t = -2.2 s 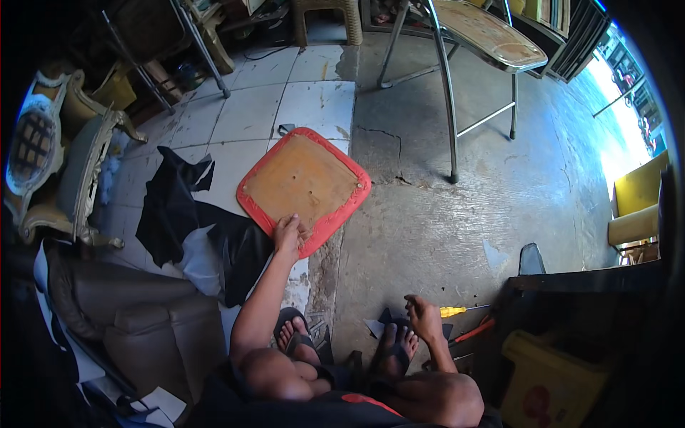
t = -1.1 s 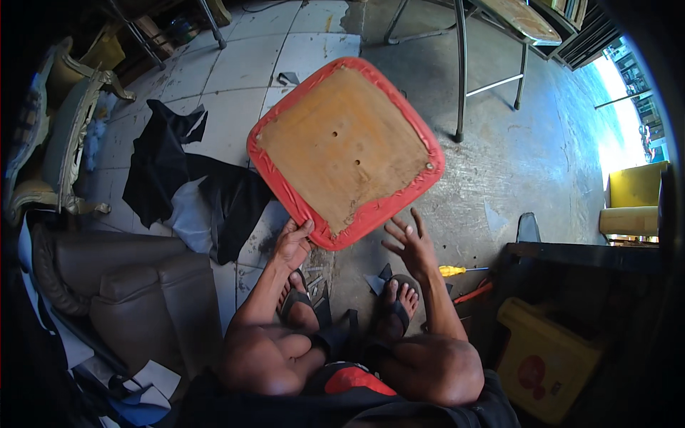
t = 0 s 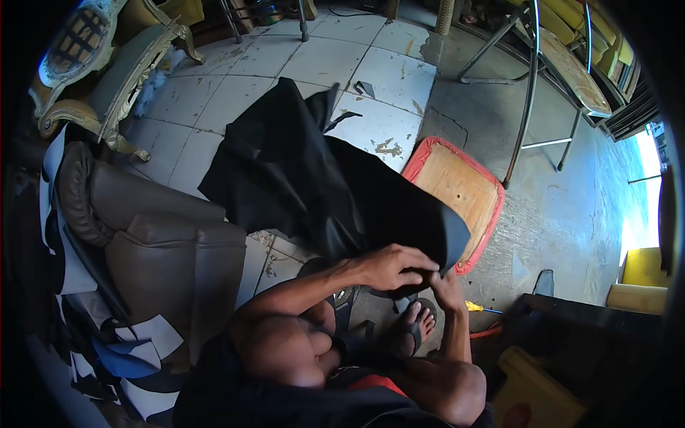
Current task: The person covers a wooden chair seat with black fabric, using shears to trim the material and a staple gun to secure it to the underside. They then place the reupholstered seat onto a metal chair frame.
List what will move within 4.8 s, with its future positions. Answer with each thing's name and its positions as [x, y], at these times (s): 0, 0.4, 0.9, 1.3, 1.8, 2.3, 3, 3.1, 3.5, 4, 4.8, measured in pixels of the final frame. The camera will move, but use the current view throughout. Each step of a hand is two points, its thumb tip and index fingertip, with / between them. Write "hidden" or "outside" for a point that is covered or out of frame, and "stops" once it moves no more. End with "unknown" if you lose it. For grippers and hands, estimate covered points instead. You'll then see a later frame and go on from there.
wooden chair seat with red trim: [458, 198] [458, 198] [458, 198] [458, 198] [458, 198] [458, 198] [458, 198] [458, 198] [458, 198] [458, 198] [541, 193]
large black fabric sheet with grey backing: [326, 187] [349, 201] [393, 156] [447, 108] [348, 112] [342, 138] [323, 163] [322, 164] [378, 159] [406, 130] [406, 130]
left hand: [415, 261]/[423, 245] [344, 271]/[360, 241] [353, 251]/[372, 210] [449, 171]/[450, 158] [242, 86]/[225, 85] [324, 203]/[308, 192] [280, 263]/[271, 245] [278, 268]/[268, 249] [284, 264]/[270, 246] [264, 259]/[253, 259] [275, 264]/[275, 263]
right hand: [428, 268]/[425, 260] [488, 244]/[479, 239] [568, 135]/[551, 123] unknown

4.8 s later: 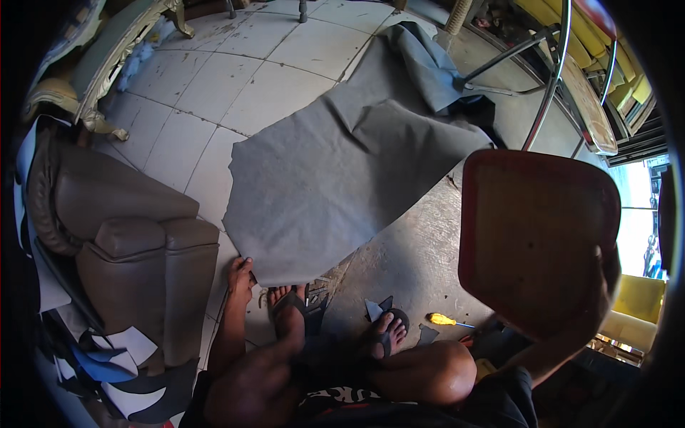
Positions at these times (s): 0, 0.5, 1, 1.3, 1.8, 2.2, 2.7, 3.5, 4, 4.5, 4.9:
wooden chair seat with red trim: [537, 244] [322, 194] [302, 189] [300, 192] [304, 190] [312, 192] [304, 183] stops
metal staple gun: hidden hidden hidden hidden hidden hidden [418, 358] [428, 344] [348, 236] [346, 239] [337, 245]
left hand: [246, 259]/[246, 258] [234, 264]/[234, 262] [237, 267]/[230, 264] [268, 253]/[250, 240] [273, 247]/[266, 246] [327, 272]/[320, 253] [314, 238]/[310, 234] [308, 233]/[305, 228] [317, 240]/[313, 235] stops
right hand: [589, 247]/[597, 232] [374, 142]/[372, 130] [344, 157]/[352, 135] [365, 188]/[372, 174] [371, 201]/[376, 187] [387, 227]/[392, 212] [429, 337]/[438, 335] [420, 345]/[431, 331] [344, 248]/[357, 243] [342, 252]/[353, 244] [332, 257]/[346, 247]

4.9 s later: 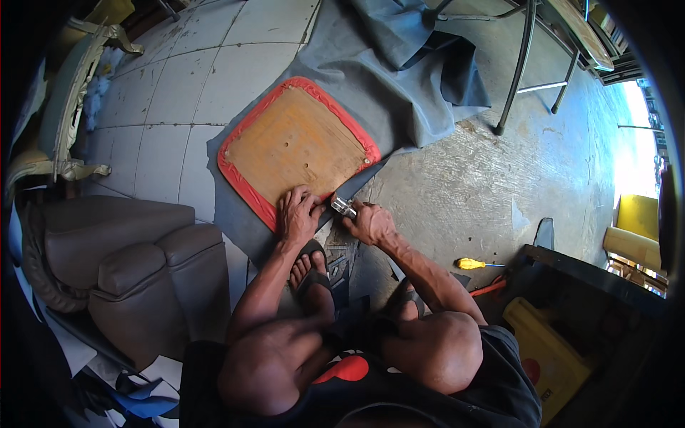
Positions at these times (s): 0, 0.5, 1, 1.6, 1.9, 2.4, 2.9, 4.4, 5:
metal staple gun: [346, 209] [335, 213] [358, 193] [449, 317] [442, 318] stops
orange-handled shears: [499, 284] [499, 284] [499, 284] [499, 284] [499, 284] [499, 284] [499, 284] [406, 172] [407, 172]
left hand: [322, 210]/[317, 204] [313, 209]/[311, 199] [313, 210]/[310, 203] [335, 222]/[332, 192] [329, 219]/[328, 189] [328, 222]/[326, 192] [328, 221]/[326, 192] [399, 141]/[403, 139] [415, 139]/[409, 140]
right hand: [344, 222]/[356, 208] [337, 227]/[348, 215] [358, 206]/[367, 198] [439, 324]/[452, 322] [470, 300]/[478, 301] [485, 279]/[491, 281] [491, 298]/[500, 299] [395, 175]/[414, 189] [395, 168]/[404, 173]

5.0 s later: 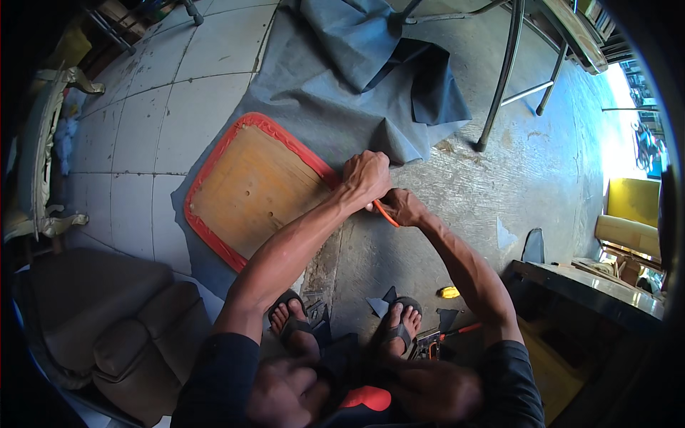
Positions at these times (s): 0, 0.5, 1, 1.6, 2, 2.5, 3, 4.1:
large black fabric sheet with grey backing: [353, 86] [355, 84] [354, 82] [350, 72] [346, 72] [344, 63] [338, 58] [383, 64]
orange-handled shears: [381, 210] [379, 202] [341, 171] [334, 151] [320, 141] [301, 127] [285, 114] [459, 215]
left hand: [388, 172]/[382, 172] [393, 160]/[385, 161] [401, 150]/[392, 150] [408, 139]/[399, 140] [412, 129]/[402, 133] [413, 118]/[402, 122] [419, 107]/[409, 111] [208, 158]/[204, 157]
right hand: [369, 205]/[380, 206] [365, 188]/[364, 178] [361, 174]/[364, 165] [361, 168]/[366, 160] [359, 164]/[365, 157] [362, 163]/[370, 156] [371, 174]/[381, 168] [455, 220]/[460, 223]

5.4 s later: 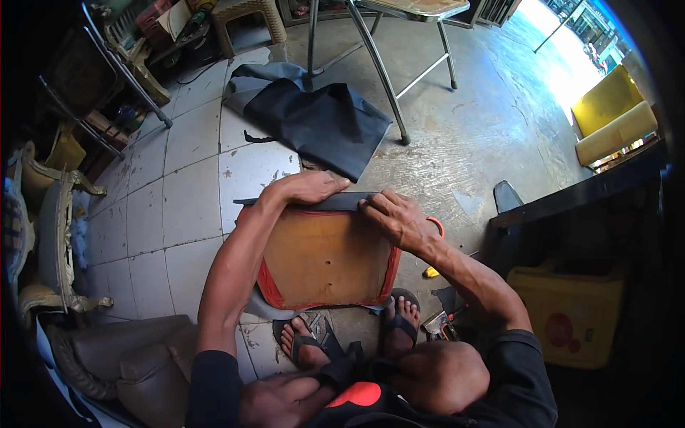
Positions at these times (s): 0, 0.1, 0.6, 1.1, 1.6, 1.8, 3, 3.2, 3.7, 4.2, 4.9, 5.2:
wooden chair seat with red trim: [324, 255] [327, 257] [335, 252] [380, 221] [375, 230] [370, 236] [363, 225] [350, 227] [344, 231] [298, 244] [296, 250] [296, 250]
cut square of black fabric: [340, 201] [348, 204] [347, 199] [391, 163] [386, 165] [389, 171] [341, 185] [321, 184] [314, 194] [286, 182] [296, 194] [290, 194]
metal staple gun: [439, 326] [439, 326] [439, 326] [440, 328] [411, 221] [399, 211] [342, 239] [338, 242] [333, 264] [448, 300] stops
yellow-handled screwdriver: [432, 272] [432, 272] [432, 272] [432, 272] [432, 272] [432, 272] [432, 272] [432, 272] [432, 272] [468, 269] [478, 267] [478, 267]
left hand: [345, 183]/[335, 186] [340, 205]/[331, 209] [323, 208]/[319, 203] [369, 179]/[357, 164] [366, 188]/[352, 171] [368, 193]/[354, 179] [307, 239]/[324, 184] [285, 250]/[296, 195] [292, 247]/[292, 206] [251, 194]/[259, 180] [375, 277]/[373, 262] [365, 263]/[364, 255]
right hand: [375, 222]/[364, 206] [374, 226]/[362, 208] [435, 320]/[448, 302] [433, 343]/[443, 334] [404, 249]/[410, 232] [384, 229]/[402, 219] [342, 257]/[352, 236] [342, 266]/[350, 245] [348, 278]/[351, 258] [438, 307]/[448, 298] [435, 313]/[450, 304] [435, 315]/[449, 305]

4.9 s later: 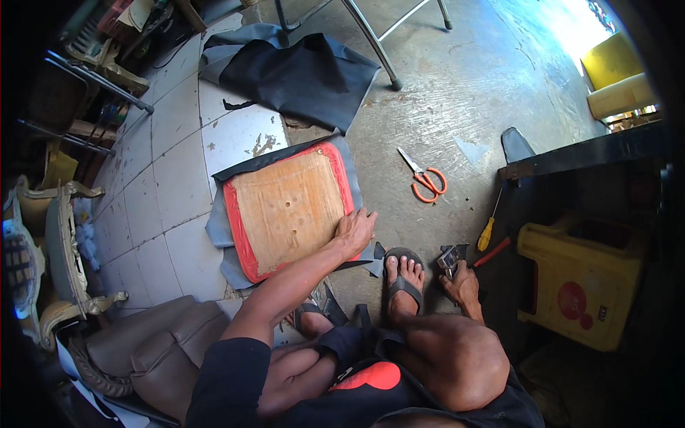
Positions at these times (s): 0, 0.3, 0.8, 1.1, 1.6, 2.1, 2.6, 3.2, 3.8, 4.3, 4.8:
wooden chair seat with red trim: [289, 211] [289, 211] [289, 211] [289, 211] [289, 211] [289, 211] [289, 211] [289, 211] [289, 211] [289, 211] [234, 187]
cut square of black fabric: [278, 156] [272, 157] [271, 158] [270, 157] [268, 159] [277, 160] [276, 161] [276, 160] [276, 159] [276, 159] [296, 120]
metal staple gun: [449, 262] [449, 260] [409, 243] [363, 226] [356, 223] [364, 193] [354, 193] [356, 204] [356, 215] [419, 217] [435, 227]
left hand: [374, 234]/[370, 219] [362, 220]/[360, 212] [346, 230]/[342, 229] [346, 231]/[343, 228] [346, 236]/[342, 234] [344, 205]/[338, 200] [342, 207]/[337, 201] [336, 207]/[335, 204] [324, 230]/[320, 222] [265, 278]/[267, 277] [180, 213]/[169, 186]
right hand: [441, 271]/[456, 261] [440, 273]/[455, 262] [410, 258]/[418, 241] [370, 233]/[376, 219] [367, 234]/[373, 222] [369, 207]/[378, 199] [363, 203]/[368, 194] [364, 211]/[370, 200] [362, 226]/[368, 215] [416, 229]/[425, 216] [429, 227]/[437, 214]

